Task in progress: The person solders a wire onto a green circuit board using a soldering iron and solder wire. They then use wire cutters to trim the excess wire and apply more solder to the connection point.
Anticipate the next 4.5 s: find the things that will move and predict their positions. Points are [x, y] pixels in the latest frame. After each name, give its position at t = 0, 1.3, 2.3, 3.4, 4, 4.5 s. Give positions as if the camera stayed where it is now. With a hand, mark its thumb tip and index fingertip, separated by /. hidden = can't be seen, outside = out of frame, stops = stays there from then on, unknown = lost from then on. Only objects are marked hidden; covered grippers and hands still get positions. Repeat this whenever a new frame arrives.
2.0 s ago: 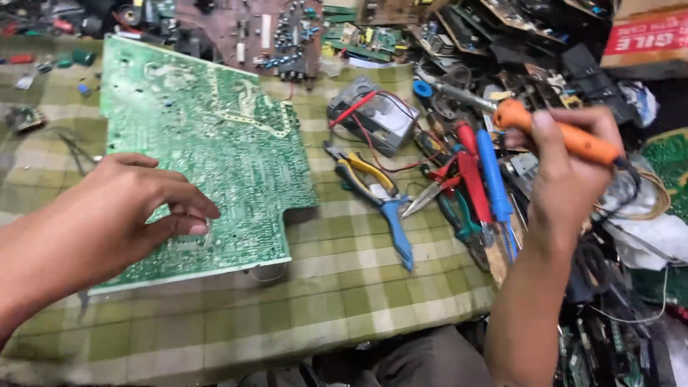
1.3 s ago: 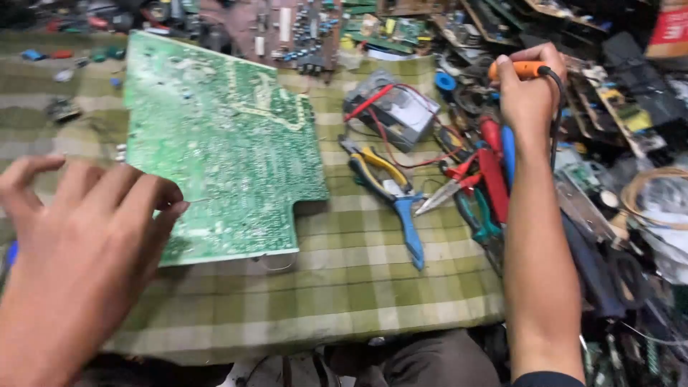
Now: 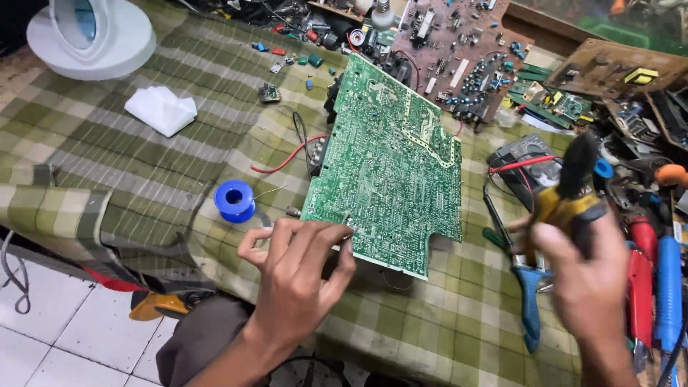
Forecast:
yellow and black wire cutters: [570, 204] [411, 258] [408, 264] [423, 272] stops
left hand: [348, 240]/[349, 234] [353, 252]/[355, 248] [353, 255]/[357, 248] [375, 254]/[372, 250] [363, 256]/[363, 251] [370, 258]/[369, 251]
right hand: [537, 229]/[542, 211] [403, 273]/[420, 271] [414, 274]/[424, 271] [431, 286]/[421, 260] [431, 279]/[440, 275] [431, 274]/[430, 245]

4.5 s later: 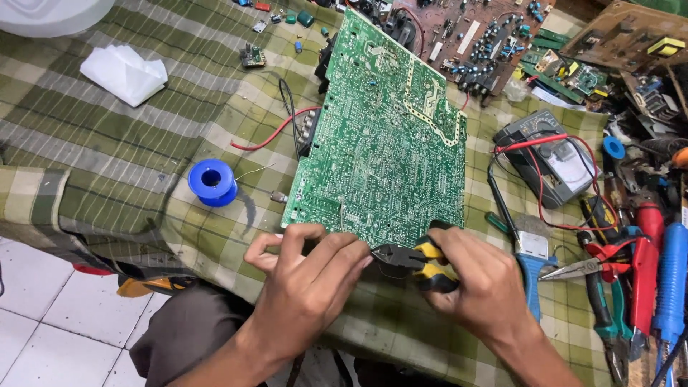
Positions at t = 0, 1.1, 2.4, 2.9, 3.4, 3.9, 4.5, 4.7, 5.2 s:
yellow and black wire cutters: [426, 262] [430, 245] [416, 262] [415, 262] [416, 261] [417, 266] [413, 262] stops
left hand: [366, 255]/[365, 247] [345, 240]/[345, 231] [355, 251]/[352, 243] [355, 250]/[353, 242] [354, 250]/[353, 243] [355, 246]/[355, 243] [351, 250]/[352, 241] stops
right hand: [431, 267]/[431, 235] [441, 276]/[460, 260] [415, 269]/[437, 278] [409, 271]/[435, 277] [408, 273]/[436, 278] [425, 278]/[446, 287] [411, 275]/[433, 276] stops

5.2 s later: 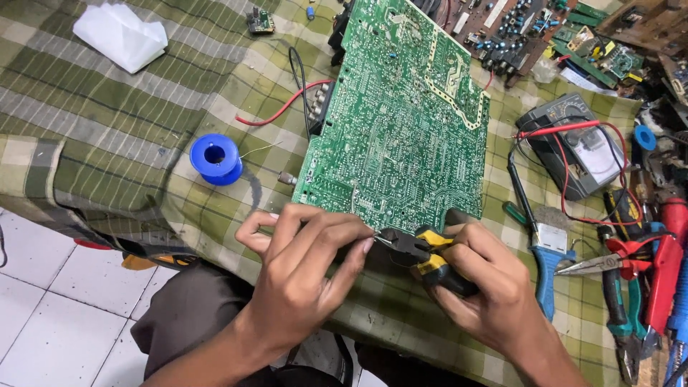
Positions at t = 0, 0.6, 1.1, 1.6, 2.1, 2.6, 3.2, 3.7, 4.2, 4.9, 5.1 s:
yellow and black wire cutters: [430, 254] [430, 255] [437, 257] [434, 253] [435, 250] [431, 248] [442, 246] [435, 247] stops
left hand: [365, 238]/[364, 232] [365, 239]/[367, 231] [370, 240]/[374, 233] [365, 241]/[360, 235] [372, 230]/[364, 228] [368, 220]/[358, 236] [377, 230]/[377, 223] [373, 232]/[366, 232] [376, 230]/[368, 232] [375, 229]/[369, 231] [375, 227]/[370, 227]
right hand: [425, 267]/[451, 269] [425, 268]/[453, 276] [442, 263]/[469, 280] [435, 265]/[453, 270] [430, 263]/[452, 264] [423, 266]/[457, 274] [432, 261]/[458, 260] [423, 264]/[454, 265] [425, 264]/[452, 266] [426, 265]/[461, 276] [424, 269]/[458, 272]

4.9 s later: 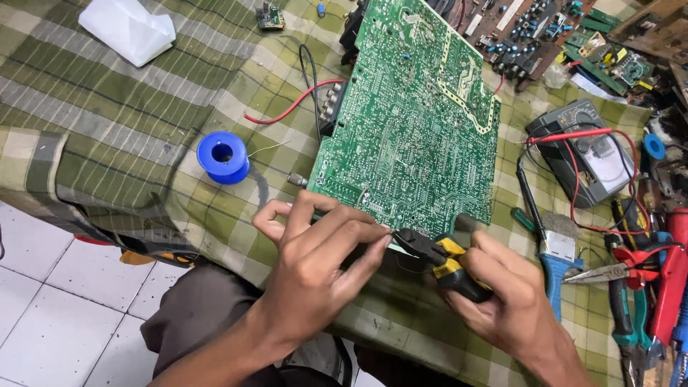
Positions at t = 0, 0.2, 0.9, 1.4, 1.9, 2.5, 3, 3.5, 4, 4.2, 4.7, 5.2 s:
yellow and black wire cutters: [446, 258] [446, 257] [444, 262] [457, 264] [438, 285] [443, 269] [443, 280] [438, 275] [449, 263] [446, 275] [438, 273] [578, 256]
left hand: [390, 237]/[384, 239] [390, 234]/[385, 234] [377, 240]/[379, 244] [385, 235]/[388, 244] [362, 232]/[384, 249] [392, 235]/[387, 241] [388, 238]/[391, 238] [391, 242]/[382, 243] [391, 234]/[386, 241] [389, 239]/[389, 239] [387, 240]/[379, 245] [396, 235]/[390, 238]
right hand: [437, 273]/[473, 285] [436, 277]/[471, 282] [434, 282]/[468, 284] [457, 278]/[482, 283] [443, 307]/[440, 323] [434, 299]/[459, 290] [449, 302]/[430, 300] [436, 302]/[457, 308] [439, 300]/[467, 288] [453, 295]/[456, 308] [435, 300]/[453, 301] [554, 281]/[566, 280]

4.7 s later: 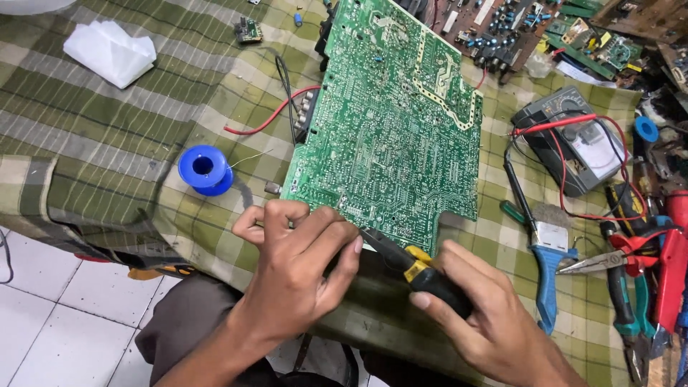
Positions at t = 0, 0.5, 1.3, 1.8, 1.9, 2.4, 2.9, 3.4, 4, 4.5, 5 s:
yellow and black wire cutters: [417, 269] [551, 243] [507, 252] stops
blue spool of solder: [205, 170] [205, 170] [205, 170] [205, 170] [205, 170] [214, 174] [192, 154] [319, 297] [312, 294] [320, 300] [314, 296]
short thin jumper wire: [342, 203] [342, 208] [343, 216] [343, 217] [346, 220] [346, 233] stops
left hand: [359, 238]/[354, 244] [370, 233]/[363, 236] [343, 241]/[365, 259] [369, 250]/[370, 267] [370, 249]/[375, 263] [275, 204]/[265, 169] [192, 185]/[176, 130] [351, 351]/[345, 291] [321, 315]/[329, 270] [325, 328]/[330, 277] [323, 314]/[322, 264]
right hand: [414, 295]/[434, 295] [528, 269]/[543, 268] [410, 260]/[420, 236] [394, 264]/[399, 259] [400, 260]/[401, 263] [518, 228]/[519, 226] [544, 226]/[546, 229] [417, 336]/[414, 289] outside outside outside

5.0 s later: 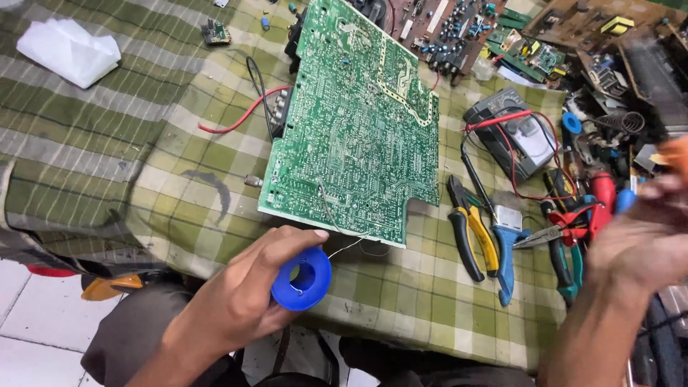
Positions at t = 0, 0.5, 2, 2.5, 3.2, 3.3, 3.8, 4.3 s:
orange soldering iron: [673, 154] [492, 214] [482, 218] stops
right hand: [684, 188]/[676, 173] [527, 209]/[525, 208] [515, 207]/[513, 208] stops

